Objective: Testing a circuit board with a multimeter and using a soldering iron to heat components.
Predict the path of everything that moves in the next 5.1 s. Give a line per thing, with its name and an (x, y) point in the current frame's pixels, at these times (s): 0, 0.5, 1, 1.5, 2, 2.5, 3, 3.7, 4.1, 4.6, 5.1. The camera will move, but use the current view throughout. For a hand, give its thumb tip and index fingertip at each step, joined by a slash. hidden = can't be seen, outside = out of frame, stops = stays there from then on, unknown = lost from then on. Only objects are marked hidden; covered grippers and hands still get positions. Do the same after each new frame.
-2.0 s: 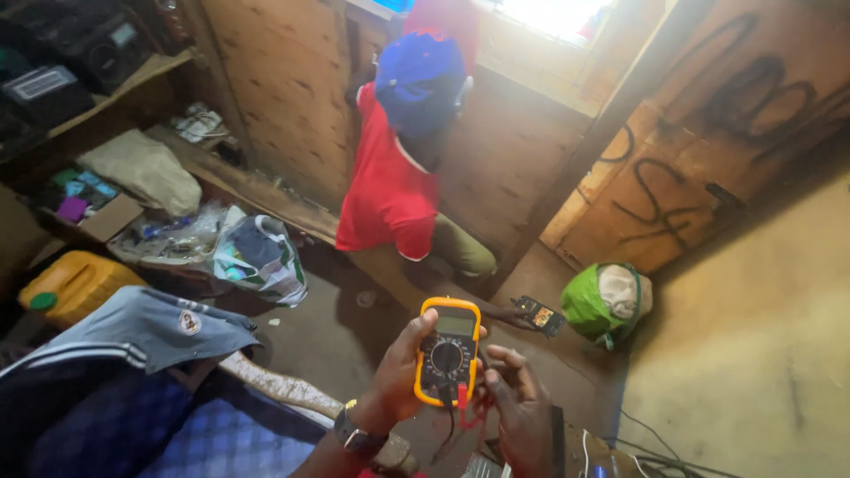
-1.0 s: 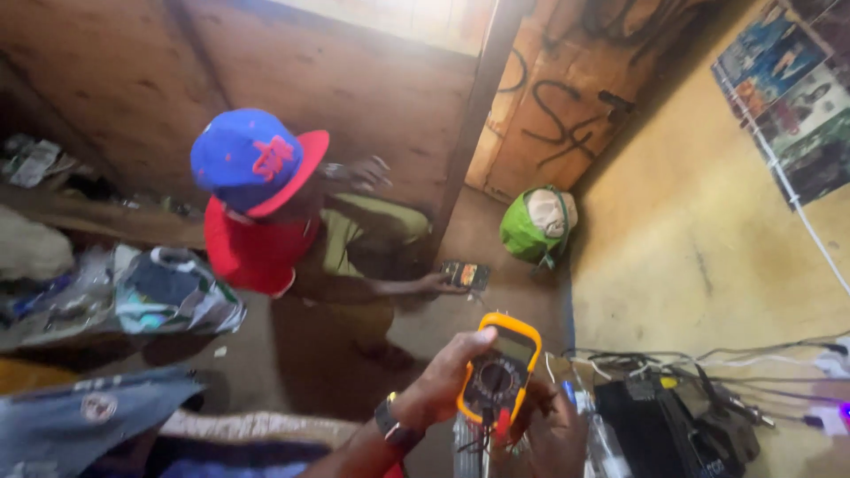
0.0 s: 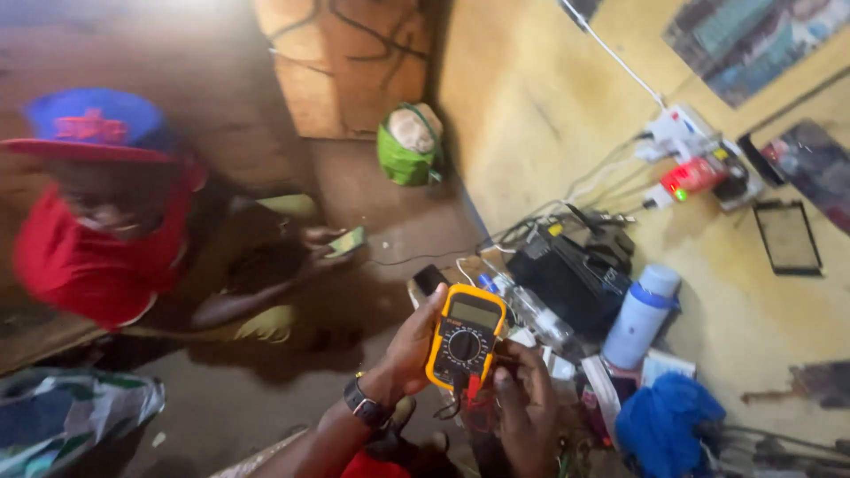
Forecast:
orange digital multimeter: (465, 339) (492, 363) (457, 439) outside outside outside outside stops
left hand: (444, 287)/(488, 314) (483, 322)/(513, 351) (462, 401)/(478, 430) outside outside outside outside outside stops
right hand: (501, 374)/(503, 345) (504, 380)/(510, 373) (460, 462)/(467, 459) outside outside outside outside outside outside outside outside

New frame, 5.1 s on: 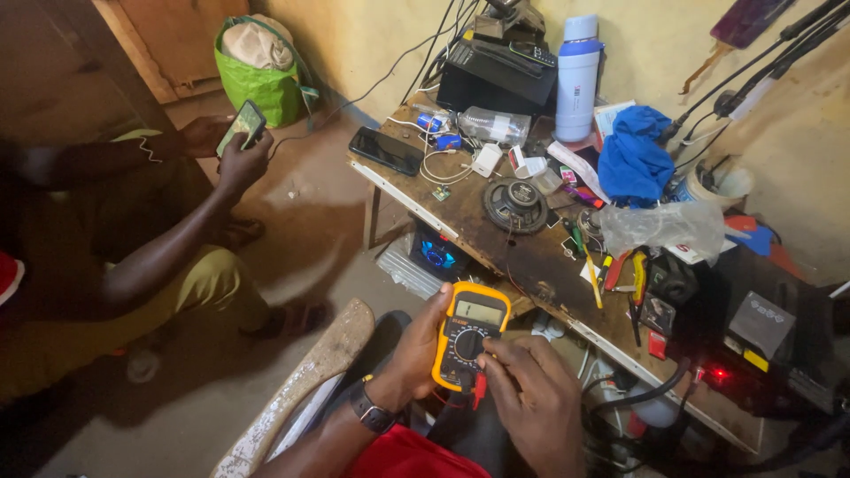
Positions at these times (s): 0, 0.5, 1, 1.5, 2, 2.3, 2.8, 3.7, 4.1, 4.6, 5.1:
orange digital multimeter: (470, 337) (470, 344) (474, 340) (475, 343) (470, 345) (469, 342) (461, 334) (472, 214) (474, 196) (467, 188) (467, 181)
left hand: (445, 290)/(487, 310) (457, 294)/(493, 312) (445, 303)/(486, 317) (444, 303)/(486, 314) (440, 302)/(483, 316) (442, 297)/(485, 312) (442, 292)/(472, 308) (476, 181)/(479, 194) (475, 172)/(472, 178) (442, 188)/(446, 180) (446, 194)/(442, 187)
right hand: (486, 357)/(486, 346) (471, 362)/(476, 347) (477, 356)/(484, 371) (477, 366)/(483, 354) (473, 367)/(476, 356) (479, 363)/(477, 351) (468, 349)/(469, 340) (495, 230)/(492, 224) (470, 222)/(487, 207) (465, 218)/(483, 191) (469, 214)/(479, 199)

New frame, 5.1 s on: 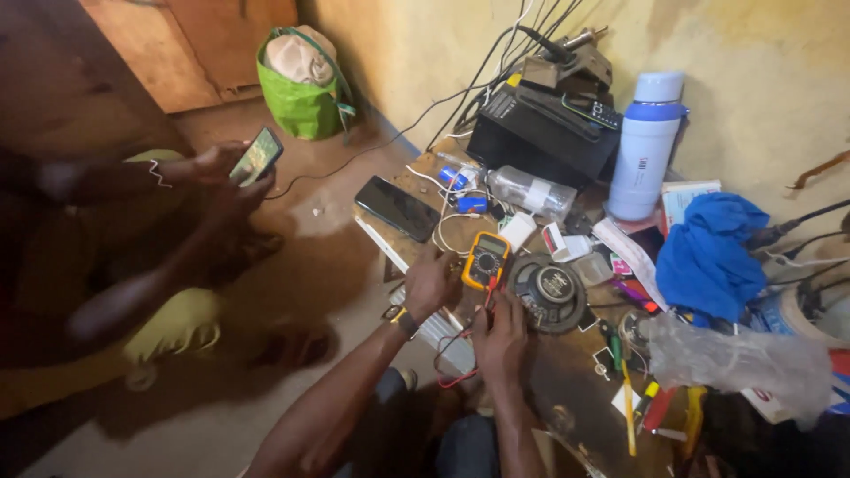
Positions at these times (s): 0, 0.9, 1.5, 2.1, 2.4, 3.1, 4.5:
small green circuit board: hidden (472, 398) (427, 463) (420, 456) (457, 386) (549, 376) (548, 366)
left hand: (460, 271)/(457, 260) (463, 403)/(468, 376) (424, 446)/(438, 434) (419, 447)/(428, 425) (455, 385)/(457, 370) (542, 381)/(547, 364) (529, 372)/(541, 361)
right hand: (481, 308)/(495, 291) (482, 412)/(489, 391) (427, 477)/(428, 474) (424, 476)/(442, 457) (458, 398)/(448, 362) (557, 379)/(557, 358) (555, 389)/(554, 374)

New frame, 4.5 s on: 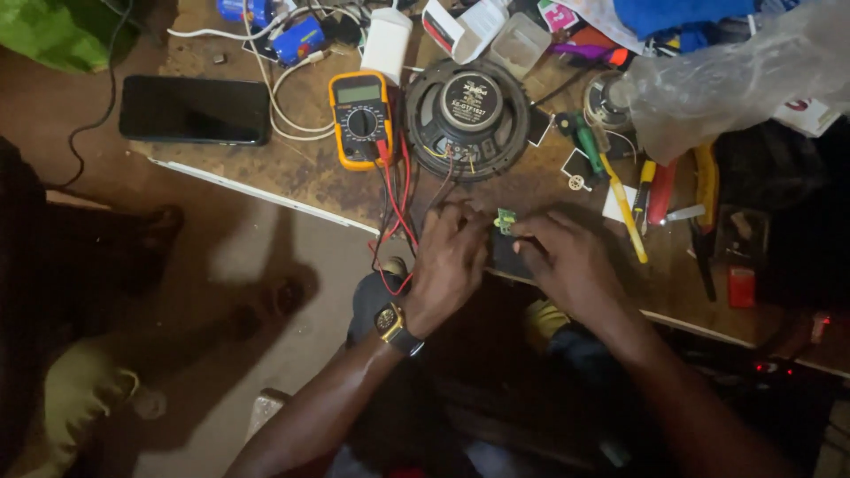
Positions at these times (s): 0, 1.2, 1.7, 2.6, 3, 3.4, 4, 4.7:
small green circuit board: (505, 219) (506, 214) (515, 230) (504, 232) (506, 233) (507, 236) (504, 239) (523, 272)
left hand: (485, 238)/(493, 217) (497, 237)/(497, 223) (508, 249)/(504, 234) (511, 250)/(507, 214) (510, 252)/(509, 215) (515, 255)/(507, 219) (523, 254)/(505, 222) (548, 280)/(536, 257)
right hand: (524, 242)/(516, 224) (526, 238)/(517, 218) (532, 237)/(531, 222) (524, 239)/(514, 221) (528, 234)/(514, 220) (535, 226)/(518, 217) (573, 237)/(558, 222) (669, 349)/(652, 317)

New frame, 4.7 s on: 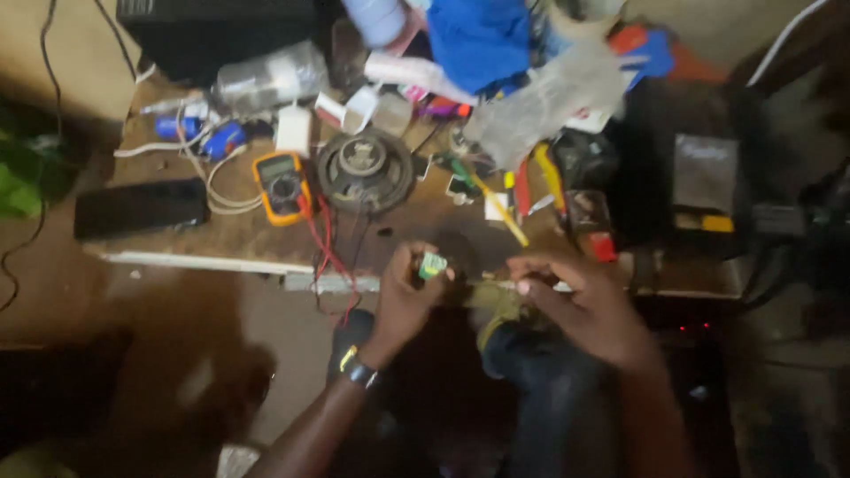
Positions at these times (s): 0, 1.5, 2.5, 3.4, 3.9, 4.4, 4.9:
small green circuit board: (432, 267) (513, 266) (437, 241) stops
black hot-air soldering wand: (790, 219) (795, 251) (566, 221) (449, 264) (467, 267) (481, 279) (481, 277)
left hand: (450, 267)/(437, 253) (518, 274)/(518, 249) (439, 254)/(427, 214) (424, 268)/(418, 232) (430, 269)/(428, 235) (439, 269)/(439, 243) (439, 268)/(442, 244)
right hand: (527, 279)/(516, 264) (796, 287)/(763, 269) (580, 229)/(599, 208) (492, 376)/(488, 327) (638, 362)/(628, 350) (712, 270)/(729, 260) (710, 264)/(722, 251)

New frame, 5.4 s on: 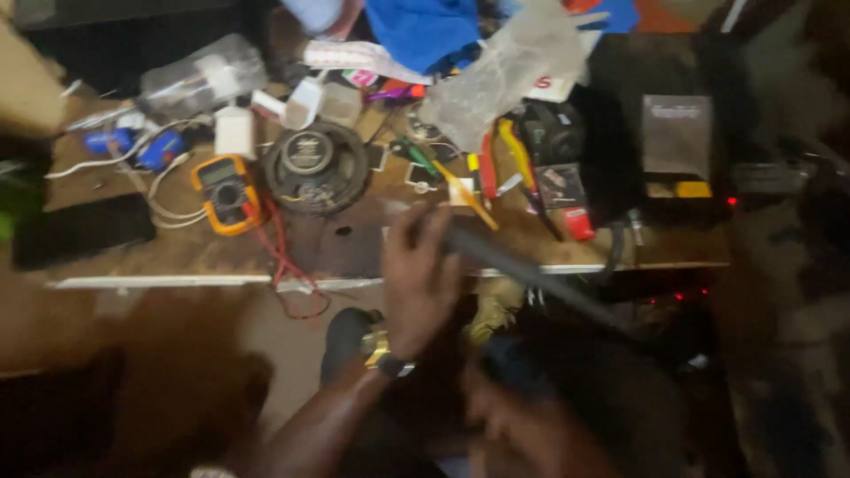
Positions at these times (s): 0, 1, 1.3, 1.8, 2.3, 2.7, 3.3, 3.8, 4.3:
black hot-air soldering wand: (478, 248) (479, 222) (479, 224) (490, 232) (488, 244) (487, 246) (484, 247) (481, 254) (482, 254)
left hand: (451, 257)/(448, 211) (411, 252)/(389, 218) (406, 250)/(389, 237) (396, 253)/(387, 239) (385, 250)/(385, 224) (387, 248)/(387, 239) (376, 249)/(388, 230) (381, 240)/(392, 227) (383, 242)/(389, 232)
right hand: (493, 431)/(480, 405) (457, 222)/(465, 210) (456, 226)/(466, 206) (473, 237)/(479, 220) (480, 257)/(483, 230) (479, 257)/(481, 231) (475, 257)/(478, 230) (466, 264)/(471, 235) (468, 264)/(472, 235)

